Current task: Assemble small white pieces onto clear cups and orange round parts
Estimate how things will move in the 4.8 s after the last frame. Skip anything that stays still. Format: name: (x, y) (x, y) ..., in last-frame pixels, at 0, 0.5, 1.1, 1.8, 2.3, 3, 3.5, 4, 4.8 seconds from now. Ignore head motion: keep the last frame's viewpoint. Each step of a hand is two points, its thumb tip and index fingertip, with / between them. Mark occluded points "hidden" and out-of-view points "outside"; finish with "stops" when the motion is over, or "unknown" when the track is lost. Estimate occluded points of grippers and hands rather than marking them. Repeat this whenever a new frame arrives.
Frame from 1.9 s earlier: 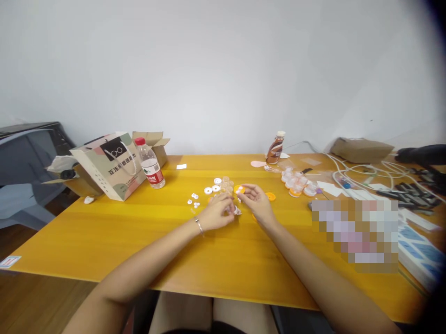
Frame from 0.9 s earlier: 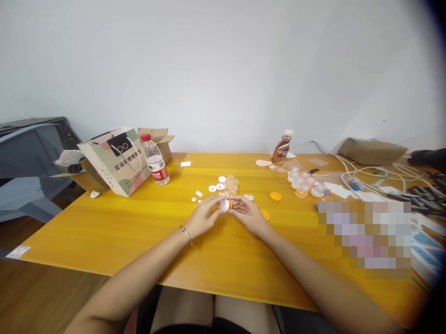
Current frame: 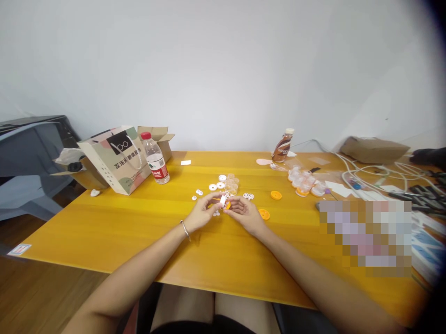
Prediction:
orange round base: (227, 204) (229, 203) (228, 208) (228, 212) (226, 233) stops
white round disc: (223, 200) (223, 202) (225, 208) (225, 213) (225, 230) stops
white perforated plastic piece: (249, 196) (249, 196) (249, 196) (249, 196) (248, 196) (246, 197) (242, 204) (241, 201) (231, 203)
left hand: (224, 205)/(226, 195) (223, 205)/(227, 195) (222, 211)/(231, 201) (221, 216)/(230, 206) (228, 238)/(232, 226) (222, 208)/(227, 205) (218, 205)/(220, 206) (214, 202)/(211, 202) (217, 204)/(210, 203)
right hand: (226, 211)/(227, 202) (227, 210)/(228, 201) (225, 214)/(228, 205) (226, 216)/(228, 209) (241, 197)/(242, 199) (248, 199)/(247, 195) (242, 205)/(240, 206) (241, 195)/(242, 196) (233, 204)/(235, 202)

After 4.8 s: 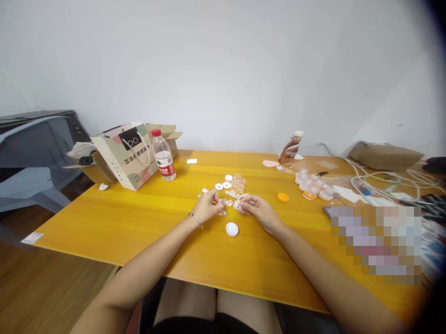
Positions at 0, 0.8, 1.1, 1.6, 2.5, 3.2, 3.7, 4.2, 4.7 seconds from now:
left hand: (224, 203)/(217, 202) (232, 209)/(236, 204) (236, 212)/(238, 206) (235, 207)/(234, 205) (233, 204)/(236, 202) (227, 204)/(227, 203) (226, 198)/(230, 197) (231, 204)/(234, 201) (233, 208)/(237, 203)
right hand: (241, 204)/(242, 202) (238, 209)/(240, 206) (237, 210)/(239, 208) (239, 206)/(241, 204) (239, 203)/(237, 204) (244, 199)/(244, 196) (243, 199)/(242, 197) (237, 207)/(237, 199) (235, 209)/(233, 202)

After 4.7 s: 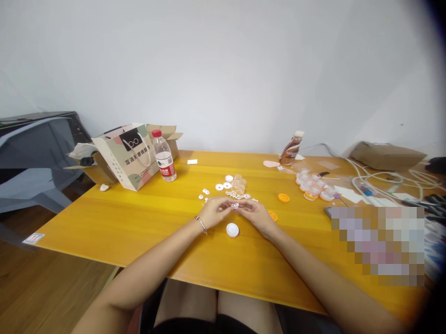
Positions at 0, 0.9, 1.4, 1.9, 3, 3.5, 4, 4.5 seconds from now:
white perforated plastic piece: (235, 205) (232, 206) (233, 206) (233, 207) (233, 205) (229, 215) (233, 225) (236, 219)
left hand: (234, 208)/(237, 203) (231, 207)/(238, 204) (229, 207)/(238, 203) (231, 208)/(238, 203) (233, 205)/(236, 202) (231, 214)/(234, 211) (236, 229)/(235, 226) (232, 202)/(232, 202)
right hand: (236, 209)/(234, 202) (235, 209)/(233, 204) (235, 210)/(234, 204) (236, 207)/(235, 205) (237, 206)/(237, 205) (235, 243)/(234, 221) (233, 237)/(233, 226) (235, 229)/(233, 220)

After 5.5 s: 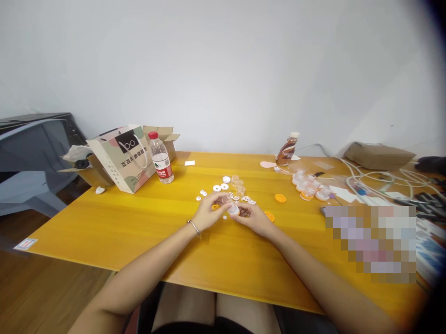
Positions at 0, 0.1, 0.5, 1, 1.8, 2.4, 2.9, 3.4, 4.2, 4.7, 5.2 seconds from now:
orange round base: (236, 212) (237, 213) (236, 213) (236, 213) (235, 214) (236, 214) (236, 215) (235, 215) (236, 220) (276, 185) (286, 189)
white round disc: (233, 211) (234, 211) (234, 211) (234, 212) (231, 213) (233, 213) (232, 214) (233, 215) (233, 219) (274, 182) (285, 186)
white perforated plastic piece: (233, 208) (234, 210) (233, 208) (233, 210) (229, 211) (231, 211) (230, 212) (231, 213) (232, 218) (274, 180) (285, 184)
clear plastic cup: (226, 200) (227, 203) (228, 205) (228, 208) (226, 209) (227, 210) (227, 211) (227, 212) (229, 216) (272, 179) (284, 183)
left hand: (229, 206)/(230, 196) (231, 208)/(232, 199) (230, 208)/(228, 201) (229, 208)/(230, 201) (225, 210)/(229, 206) (225, 213)/(233, 204) (226, 211)/(231, 208) (225, 210)/(231, 206) (228, 216)/(230, 212) (226, 206)/(224, 185) (214, 195)/(215, 185)
right hand: (231, 216)/(228, 211) (231, 215)/(228, 210) (232, 215)/(229, 207) (231, 215)/(226, 214) (228, 218)/(225, 213) (229, 216)/(226, 212) (229, 218)/(225, 213) (230, 217)/(226, 212) (229, 222)/(229, 223) (267, 186)/(270, 181) unknown

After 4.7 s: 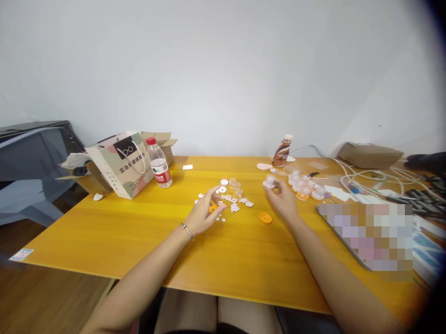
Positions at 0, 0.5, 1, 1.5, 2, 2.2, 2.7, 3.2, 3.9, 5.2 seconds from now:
orange round base: (272, 186) (283, 190) (291, 193) hidden hidden hidden hidden hidden hidden hidden
white round disc: (270, 184) (282, 188) (291, 191) hidden hidden hidden hidden hidden hidden hidden
white perforated plastic piece: (270, 182) (281, 186) (291, 189) hidden hidden hidden hidden hidden hidden hidden
clear plastic cup: (268, 181) (280, 184) (290, 187) (289, 187) hidden hidden hidden hidden hidden hidden
orange round base: (213, 208) (213, 208) (213, 208) (213, 208) (213, 208) (213, 208) (213, 208) (213, 208) (213, 208) (228, 220)
white disc with center hole: (215, 191) (215, 191) (215, 191) (215, 191) (215, 191) (215, 191) (215, 191) (215, 191) (214, 192) (204, 201)
small white round piece: hidden hidden (203, 205) (203, 205) (222, 220) (232, 227) stops
left hand: (224, 208)/(222, 188) (212, 198)/(212, 188) (196, 192)/(198, 190) (197, 200)/(199, 199) (227, 220)/(230, 223) (229, 229)/(235, 231) (208, 201)/(211, 202) (199, 196)/(203, 192) (213, 199)/(217, 197) (228, 225)/(228, 217)

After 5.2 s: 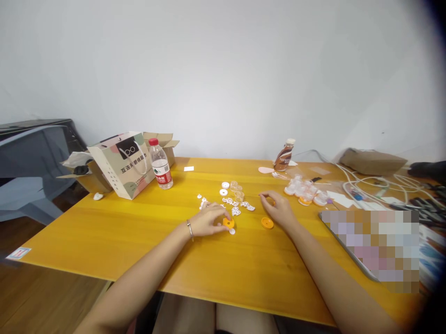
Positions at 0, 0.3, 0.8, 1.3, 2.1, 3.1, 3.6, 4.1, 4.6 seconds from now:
orange round base: (229, 224) (233, 231) (231, 228) stops
white disc with center hole: (204, 203) (204, 203) (206, 204) (207, 202) (217, 201) stops
left hand: (229, 229)/(229, 221) (234, 237)/(235, 231) (206, 204)/(206, 203) (207, 204)/(205, 206) (215, 201)/(213, 203) (200, 211)/(200, 212) (201, 209)/(198, 213) (224, 225)/(225, 224) (227, 226)/(227, 227)
right hand: (262, 196)/(260, 197) (261, 197)/(258, 197) (241, 213)/(238, 213) (232, 233)/(231, 226) (230, 234)/(227, 225) (231, 234)/(229, 226) (230, 233)/(229, 226) (227, 233)/(229, 229) (228, 233)/(231, 230)

